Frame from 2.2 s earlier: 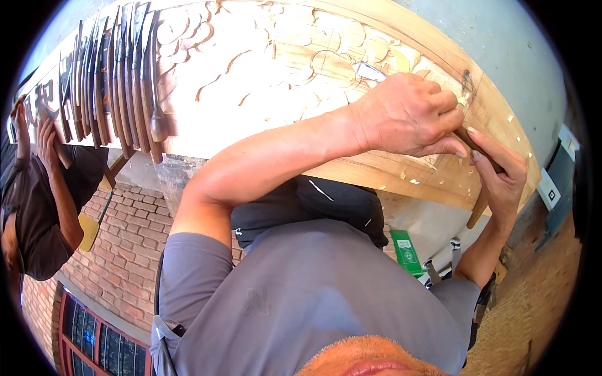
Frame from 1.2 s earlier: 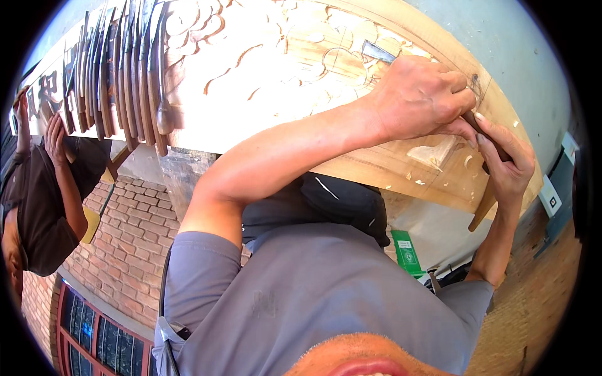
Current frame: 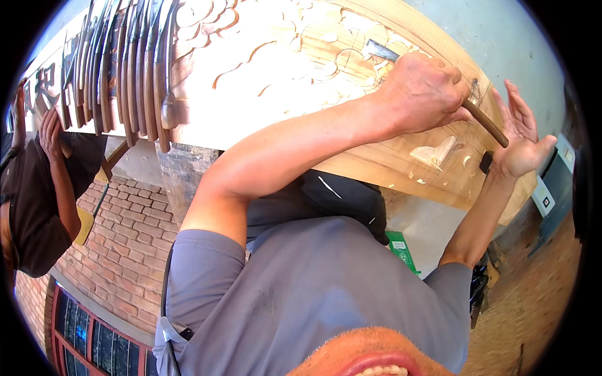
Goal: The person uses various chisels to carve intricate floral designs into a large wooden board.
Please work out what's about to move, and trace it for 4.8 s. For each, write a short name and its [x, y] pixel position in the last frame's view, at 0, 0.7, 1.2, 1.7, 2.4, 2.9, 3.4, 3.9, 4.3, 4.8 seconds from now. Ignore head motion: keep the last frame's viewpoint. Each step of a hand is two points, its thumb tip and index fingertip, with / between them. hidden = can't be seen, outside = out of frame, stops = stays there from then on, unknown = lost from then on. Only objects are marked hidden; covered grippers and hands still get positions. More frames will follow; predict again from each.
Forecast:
wide-bladed chisel with brown wooden handle: [444, 86] [449, 90] [447, 74] [444, 80] [434, 119] [437, 119] [438, 123] [451, 134] [443, 159] [438, 155]
left hand: [466, 120]/[445, 94] [464, 118]/[455, 98] [456, 92]/[451, 80] [458, 103]/[449, 87] [468, 156]/[436, 123] [474, 153]/[435, 120] [455, 161]/[452, 139] [378, 261]/[378, 248] [395, 106]/[386, 62] [376, 218]/[373, 212]
right hand: [556, 142]/[514, 87] [525, 123]/[497, 103] [535, 95]/[497, 70] [538, 107]/[495, 77] [461, 171]/[465, 152] [461, 167]/[465, 154] [442, 171]/[446, 151] [447, 181]/[450, 165] [436, 203]/[441, 186] [427, 195]/[428, 177]

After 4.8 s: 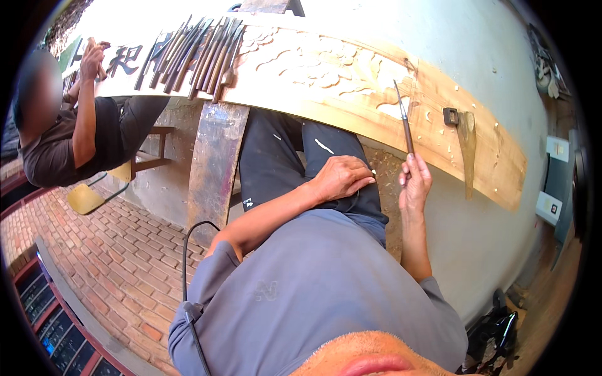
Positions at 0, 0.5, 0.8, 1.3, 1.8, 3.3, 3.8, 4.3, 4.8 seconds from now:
wide-bladed chisel with brown wooden handle: [405, 120] [385, 122] [388, 122] [378, 121] [352, 137] [472, 146] [369, 99] stops
left hand: [371, 181]/[367, 177] [370, 176]/[366, 171] [352, 127]/[347, 108] [358, 144]/[362, 123] [350, 148]/[355, 129] [176, 67]/[172, 66] [166, 47]/[157, 45] [166, 51]/[162, 55] [161, 54]/[159, 50]
right hand: [410, 155]/[408, 148] [396, 156]/[394, 149] [399, 156]/[396, 150] [391, 154]/[386, 150] [375, 175]/[371, 156] [462, 135]/[460, 132] [363, 104]/[360, 91] stops

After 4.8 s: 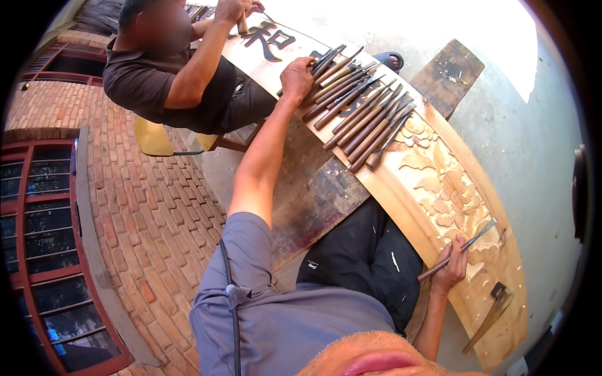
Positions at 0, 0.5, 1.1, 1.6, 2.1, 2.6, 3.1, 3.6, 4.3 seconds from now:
wide-bladed chisel with brown wooden handle: [458, 250] [457, 244] [453, 239] [459, 239] [459, 244] stops
left hand: [311, 66]/[310, 59] [306, 71]/[301, 61] [338, 324]/[349, 314] outside outside [397, 296]/[401, 289] [403, 266]/[400, 272] stops

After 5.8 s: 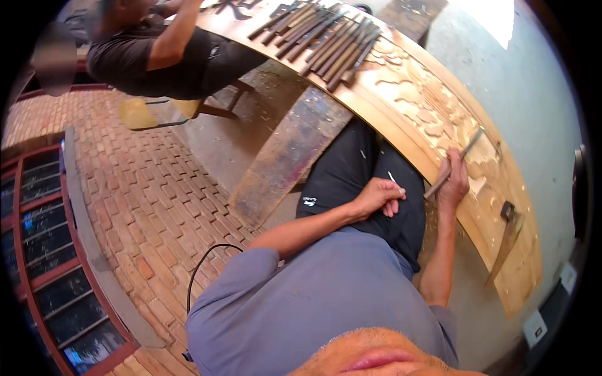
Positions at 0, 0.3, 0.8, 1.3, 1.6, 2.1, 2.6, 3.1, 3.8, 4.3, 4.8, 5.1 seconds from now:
wide-bladed chisel with brown wooden handle: [454, 164] [452, 164] [451, 163] [452, 163] [451, 162] [483, 209] [518, 229] [505, 216] [471, 162] stops
left hand: [402, 190]/[402, 199] [398, 190]/[398, 200] [400, 183]/[401, 191] [430, 121]/[428, 109] [412, 119]/[406, 120] [406, 117]/[401, 119] [399, 114]/[395, 118] [415, 124]/[405, 126] stops
right hand: [443, 153]/[447, 142] [444, 161]/[448, 153] [443, 161]/[448, 152] [443, 160]/[448, 152] [444, 159]/[448, 151] [479, 198]/[491, 194] [521, 223]/[516, 221] [511, 195]/[513, 191] [472, 153]/[472, 145] [474, 153]/[473, 146] [473, 152]/[473, 144] [475, 153]/[482, 143]

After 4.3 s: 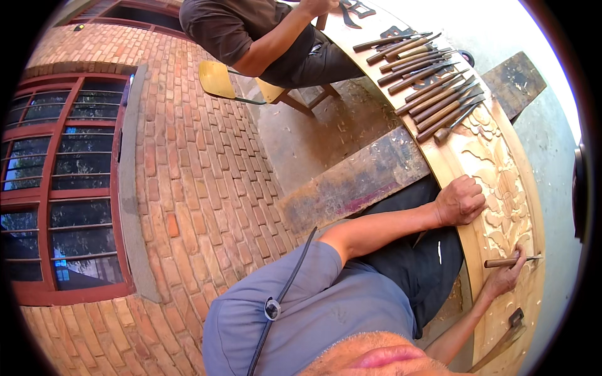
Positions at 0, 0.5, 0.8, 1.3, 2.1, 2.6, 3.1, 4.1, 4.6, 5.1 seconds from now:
wide-bladed chisel with brown wooden handle: [513, 261] [513, 260] [513, 263] [534, 268] [478, 138] [475, 138] [476, 138] [480, 144] [478, 151] [459, 172]
left hand: [483, 207]/[474, 205] [482, 206]/[473, 204] [482, 207]/[473, 205] [487, 198]/[480, 196] [475, 52]/[476, 96] [463, 34]/[467, 80] [465, 30]/[476, 82] [458, 26]/[481, 90] [468, 55]/[475, 112] [439, 106]/[443, 143]
right hand: [518, 253]/[520, 245] [517, 252]/[520, 244] [518, 255]/[528, 248] [542, 249]/[549, 249] [463, 124]/[475, 131] [463, 117]/[472, 129] [463, 116]/[473, 130] [468, 120]/[474, 134] [457, 133]/[468, 144] [432, 169]/[451, 171]

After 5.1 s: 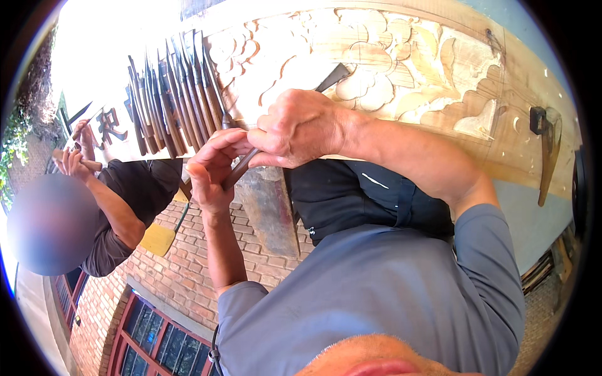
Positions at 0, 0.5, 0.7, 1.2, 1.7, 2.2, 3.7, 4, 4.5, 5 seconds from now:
wide-bladed chisel with brown wooden handle: [282, 123] [285, 123] [288, 118] [287, 126] [279, 115] [270, 108] [270, 64] [269, 69] [267, 66] [518, 73]
left hand: [177, 173]/[239, 133] [148, 193]/[208, 129] [158, 184]/[223, 122] [154, 192]/[219, 132] [158, 171]/[227, 124] [134, 178]/[190, 114] [261, 113]/[276, 109] [287, 97]/[283, 103] unknown
right hand: [264, 164]/[276, 137] [258, 164]/[276, 135] [259, 156]/[279, 129] [253, 169]/[274, 139] [252, 158]/[270, 128] [235, 145]/[261, 116] [255, 75]/[264, 58] [253, 77]/[257, 61] [250, 76]/[245, 62] [516, 57]/[491, 38]

